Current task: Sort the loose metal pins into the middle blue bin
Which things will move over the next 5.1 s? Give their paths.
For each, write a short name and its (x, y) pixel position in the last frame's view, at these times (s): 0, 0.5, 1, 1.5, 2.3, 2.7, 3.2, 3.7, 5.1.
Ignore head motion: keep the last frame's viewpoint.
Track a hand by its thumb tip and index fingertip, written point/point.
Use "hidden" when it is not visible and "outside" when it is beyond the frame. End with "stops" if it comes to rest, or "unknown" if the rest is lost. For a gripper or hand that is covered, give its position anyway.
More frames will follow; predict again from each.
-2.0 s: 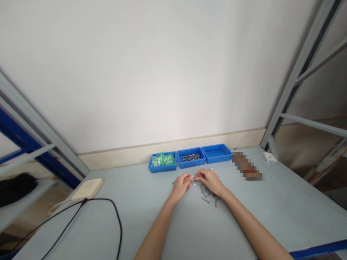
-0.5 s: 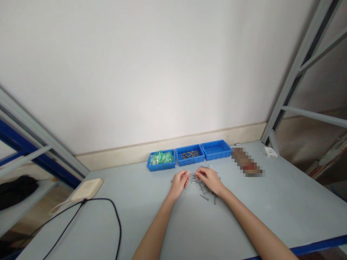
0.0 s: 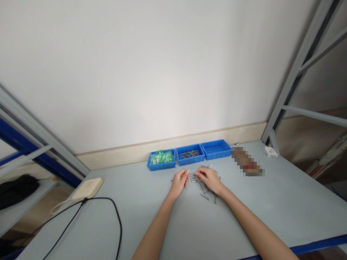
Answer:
left hand: (190, 170)/(186, 180) (190, 170)/(186, 180) (191, 170)/(188, 179) (191, 170)/(188, 179) (184, 166)/(187, 175) (187, 166)/(190, 175) (189, 168)/(190, 177) (190, 170)/(190, 176) (191, 171)/(188, 180)
right hand: (196, 172)/(196, 179) (196, 173)/(197, 180) (196, 173)/(197, 179) (196, 173)/(197, 179) (189, 147)/(191, 150) (210, 173)/(211, 173) (210, 175)/(209, 177) (197, 173)/(196, 174) (197, 172)/(199, 180)

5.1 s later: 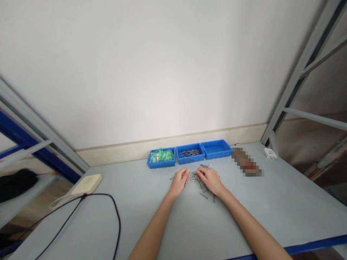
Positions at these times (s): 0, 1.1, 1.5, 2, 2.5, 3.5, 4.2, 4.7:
left hand: (190, 170)/(187, 179) (191, 170)/(189, 177) (190, 169)/(187, 178) (190, 169)/(187, 178) (190, 169)/(188, 178) (188, 167)/(189, 175) (190, 169)/(190, 178) (196, 177)/(194, 182)
right hand: (197, 171)/(198, 179) (197, 171)/(198, 178) (196, 170)/(199, 179) (197, 171)/(199, 179) (197, 171)/(198, 179) (204, 165)/(206, 165) (205, 178)/(203, 180) (199, 178)/(197, 180)

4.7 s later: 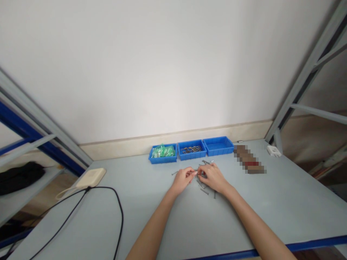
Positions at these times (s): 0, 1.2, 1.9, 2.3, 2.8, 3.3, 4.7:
metal pin: (197, 172) (196, 169) (195, 168) (195, 168) (195, 168) (195, 168) (195, 163)
left hand: (197, 173)/(195, 177) (193, 167)/(192, 172) (194, 168)/(192, 171) (194, 167)/(192, 173) (194, 167)/(192, 173) (193, 166)/(191, 172) (191, 163)/(193, 173)
right hand: (200, 174)/(198, 175) (198, 167)/(197, 170) (198, 167)/(198, 170) (199, 167)/(198, 171) (199, 167)/(198, 171) (198, 167)/(198, 172) (197, 158)/(199, 168)

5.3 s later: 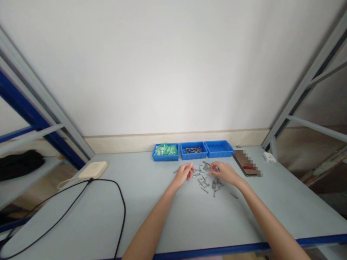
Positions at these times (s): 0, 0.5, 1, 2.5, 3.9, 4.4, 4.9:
metal pin: hidden (201, 175) (196, 170) (196, 169) (196, 162) hidden hidden
right hand: (210, 172)/(210, 172) (203, 175)/(203, 175) (199, 168)/(199, 171) (199, 168)/(199, 173) (198, 158)/(199, 166) (199, 177)/(202, 176) (196, 175)/(195, 176)

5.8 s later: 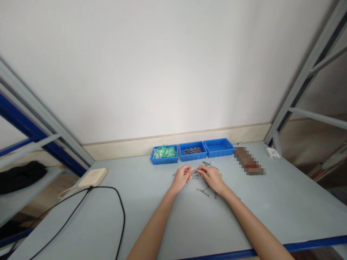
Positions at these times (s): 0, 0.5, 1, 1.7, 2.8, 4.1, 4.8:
right hand: (198, 170)/(196, 173) (199, 169)/(200, 177) (199, 170)/(201, 179) (198, 170)/(198, 173) (198, 170)/(197, 173) (198, 171)/(198, 177) (198, 170)/(200, 179)

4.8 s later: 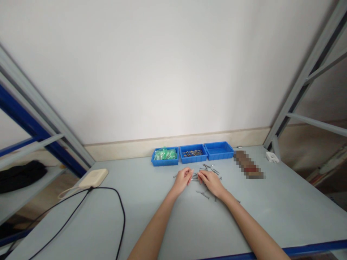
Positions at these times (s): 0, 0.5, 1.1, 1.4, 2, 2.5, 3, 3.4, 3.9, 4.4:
metal pin: hidden hidden hidden hidden hidden (202, 171) (199, 171) (193, 173) stops
right hand: (198, 173)/(200, 182) (198, 169)/(199, 178) (204, 156)/(204, 158) (207, 167)/(207, 166) (204, 169)/(203, 169) (202, 171)/(201, 171) (199, 170)/(199, 172) (194, 172)/(193, 175) (197, 169)/(195, 175) (197, 169)/(196, 175)

